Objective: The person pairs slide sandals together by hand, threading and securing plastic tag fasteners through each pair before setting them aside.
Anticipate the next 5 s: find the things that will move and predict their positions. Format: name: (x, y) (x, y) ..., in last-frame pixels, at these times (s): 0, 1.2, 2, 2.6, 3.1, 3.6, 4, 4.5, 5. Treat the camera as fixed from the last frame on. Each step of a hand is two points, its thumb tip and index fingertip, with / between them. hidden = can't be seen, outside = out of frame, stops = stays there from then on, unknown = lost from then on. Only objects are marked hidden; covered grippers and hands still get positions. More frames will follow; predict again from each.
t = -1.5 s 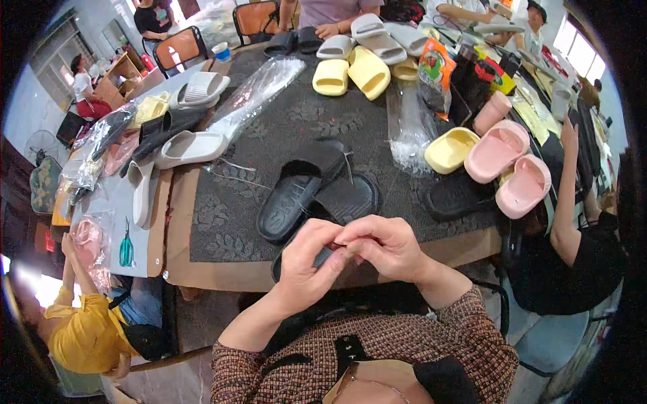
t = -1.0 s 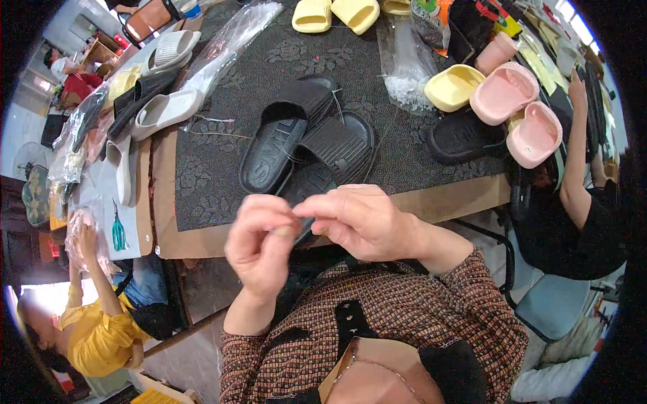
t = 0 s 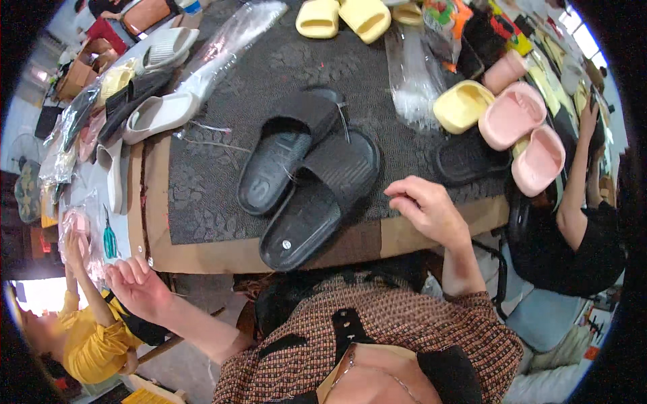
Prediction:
black slide sandal: (287, 149) (287, 149) (287, 149) (287, 149) (296, 145) (382, 119) (517, 93) (492, 97) (492, 97)
black slide sandal: (320, 197) (320, 197) (337, 176) (357, 156) (355, 162) (459, 129) (553, 145) (531, 155) (543, 143)
left hand: (111, 270)/(116, 270) (270, 218)/(269, 217) (265, 218)/(266, 220) (264, 218)/(265, 218) (267, 218)/(267, 219) (255, 218)/(257, 221) (262, 219)/(262, 221) (268, 218)/(267, 218) (293, 223)/(290, 220)
right hand: (396, 203)/(393, 193) (375, 137)/(367, 118) (347, 163)/(350, 133) (331, 145)/(340, 123) (319, 124)/(335, 125) (420, 110)/(432, 113) (545, 95)/(547, 101) (537, 104)/(541, 96) (363, 207)/(350, 181)

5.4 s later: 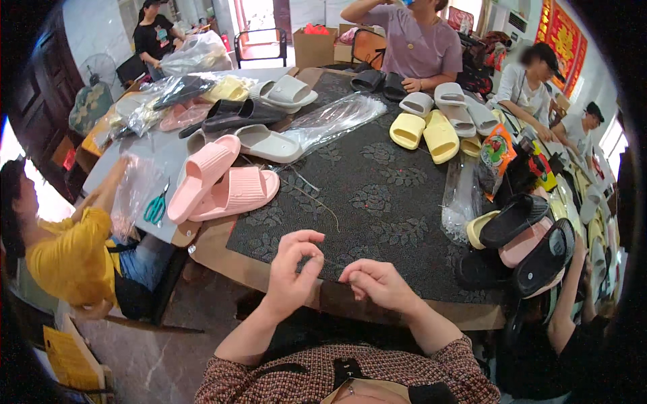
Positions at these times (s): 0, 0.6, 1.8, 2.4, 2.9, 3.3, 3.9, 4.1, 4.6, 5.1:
pink ribbed slide sandal: (203, 177) (204, 171) (327, 230) (342, 202) (340, 185) (343, 197) (336, 213) (335, 224) (340, 223) (340, 223)
pink ribbed slide sandal: (235, 193) (235, 193) (352, 236) (354, 241) (341, 229) (348, 236) (363, 235) (365, 239) (369, 240) (372, 242)
thin plastic tag fastener: (336, 278) hidden hidden hidden hidden hidden hidden hidden hidden (389, 239)
left hand: (320, 259)/(319, 256) (210, 191)/(203, 184) (322, 246)/(321, 234) (314, 218)/(314, 211) (316, 206)/(324, 200) (340, 210)/(330, 205) (340, 218)/(334, 216) (337, 234)/(335, 221) (292, 239)/(295, 219) (373, 233)/(386, 221)
right hand: (350, 278)/(342, 282) (381, 253)/(373, 257) (382, 250)/(373, 253) (377, 253)/(369, 256) (387, 241)/(377, 245) (387, 240)/(378, 243) (388, 231)/(378, 232) (389, 229)/(380, 229) (395, 228)/(387, 229) (391, 244)/(381, 245)

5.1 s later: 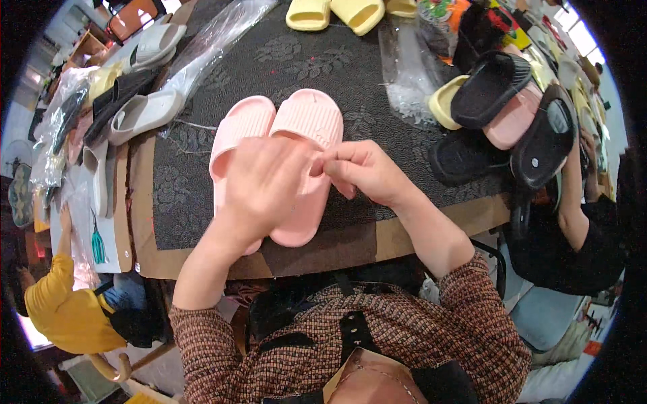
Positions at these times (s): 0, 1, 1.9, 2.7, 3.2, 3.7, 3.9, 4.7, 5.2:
pink ribbed slide sandal: (238, 151) (238, 151) (238, 151) (238, 151) (238, 151) (243, 180) (246, 179) (261, 176) (265, 173)
pink ribbed slide sandal: (306, 162) (306, 162) (306, 162) (306, 162) (306, 162) (317, 161) (317, 162) (332, 153) (321, 154)
thin plastic tag fastener: (317, 162) (332, 152) (331, 105) (342, 152) (346, 174) (300, 190) (283, 196) (225, 218) (226, 217)
left hand: (289, 164)/(296, 143) (228, 125)/(233, 125) (241, 126)/(244, 120) (171, 116)/(176, 107) (185, 124)/(190, 118) (224, 124)/(227, 123) (229, 127)/(231, 120) (237, 132)/(241, 120) (234, 125)/(234, 116)
right hand: (325, 164)/(312, 171) (370, 161)/(353, 158) (403, 113)/(393, 100) (381, 113)/(364, 113) (377, 106)/(363, 100) (321, 85)/(325, 87) (302, 91)/(305, 97) (290, 94)/(289, 86) (252, 63)/(248, 60)

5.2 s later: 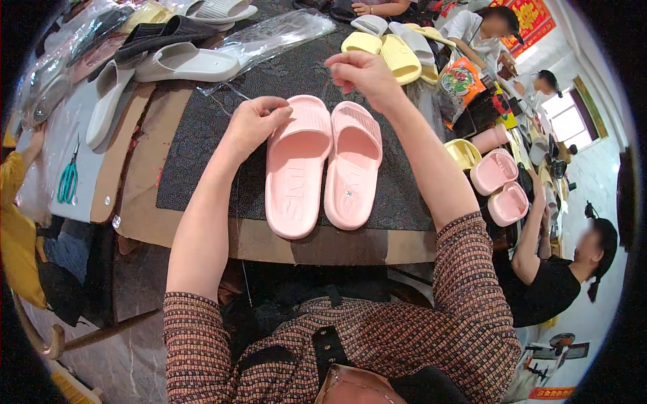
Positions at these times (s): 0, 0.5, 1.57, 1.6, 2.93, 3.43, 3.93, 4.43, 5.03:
pink ribbed slide sandal: (298, 165) (288, 173) (277, 170) (278, 170) (352, 181) (463, 148) (488, 138) (481, 137) (481, 137)
pink ribbed slide sandal: (353, 165) (353, 165) (335, 187) (335, 187) (409, 176) (498, 179) (514, 185) (510, 182) (497, 191)
thin plastic tag fastener: (239, 197) (244, 210) hidden hidden hidden hidden hidden hidden hidden
left hand: (288, 112)/(284, 105) (284, 101)/(283, 96) (239, 91)/(241, 89) (233, 90)/(235, 88) (232, 90)/(232, 92) (237, 96)/(238, 97) (254, 100)/(255, 103) (260, 97)/(263, 101) (383, 107)/(393, 108)
right hand: (333, 68)/(327, 64) (287, 97)/(284, 89) (289, 138)/(292, 118) (291, 141)/(294, 125) (376, 177)/(379, 175) (491, 151)/(491, 153) (511, 147)/(512, 138) (493, 156)/(494, 151) (336, 200)/(318, 158)

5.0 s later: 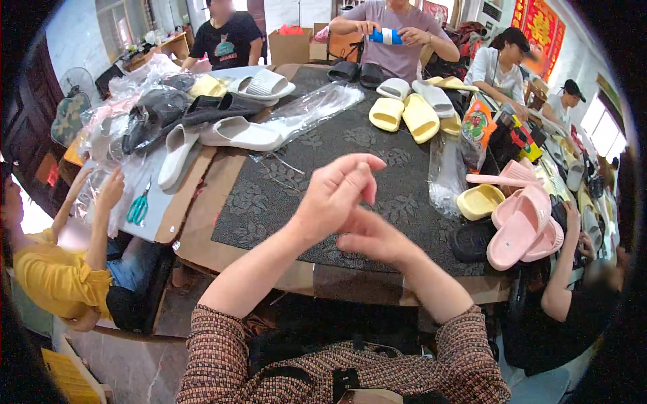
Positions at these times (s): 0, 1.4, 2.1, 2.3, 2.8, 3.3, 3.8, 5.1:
light grey slide sandal: (241, 134) (241, 134) (241, 134) (241, 134) (241, 134) (249, 131) (255, 124) (257, 132)
light grey slide sandal: (177, 156) (177, 156) (177, 156) (177, 156) (178, 140) (192, 174) (231, 162) (236, 168)
thin plastic tag fastener: hidden (389, 167) (394, 164) (391, 148) (374, 150) (362, 159) (357, 161) (405, 154)
left hand: (361, 164)/(376, 163) (241, 158)/(251, 160) (205, 175)/(205, 174) (189, 167)/(184, 164) (187, 153)/(181, 145) (200, 140)/(194, 146) (230, 130)/(209, 133) (228, 130)/(217, 144)
right hand: (341, 241)/(331, 209) (409, 175)/(402, 179) (407, 176)/(399, 179) (406, 181)/(397, 183) (400, 188)/(392, 193) (395, 192)/(389, 197) (392, 194)/(385, 198) (417, 180)/(408, 181)

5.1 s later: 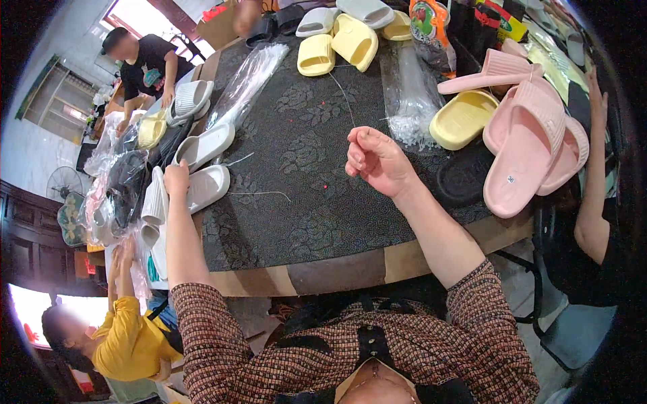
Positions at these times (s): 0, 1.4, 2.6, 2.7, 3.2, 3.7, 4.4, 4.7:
light grey slide sandal: (205, 146) (295, 198) (290, 206) stops
light grey slide sandal: (205, 189) (355, 211) stops
thin plastic tag fastener: (345, 99) (340, 146) (318, 197) stops
left hand: (182, 160)/(182, 175) (322, 194)/(317, 185) (288, 240)/(285, 236) (288, 253)/(285, 249) (325, 290)/(324, 285) (306, 290)/(303, 285) (317, 264)/(316, 260) (322, 252)/(316, 250)
right hand: (361, 133)/(351, 139) (365, 125)/(356, 128) (348, 168)/(344, 163) (361, 187)/(354, 182) (375, 235)/(363, 231) (378, 223)/(367, 217) (377, 226)/(359, 207) (389, 230)/(367, 210)

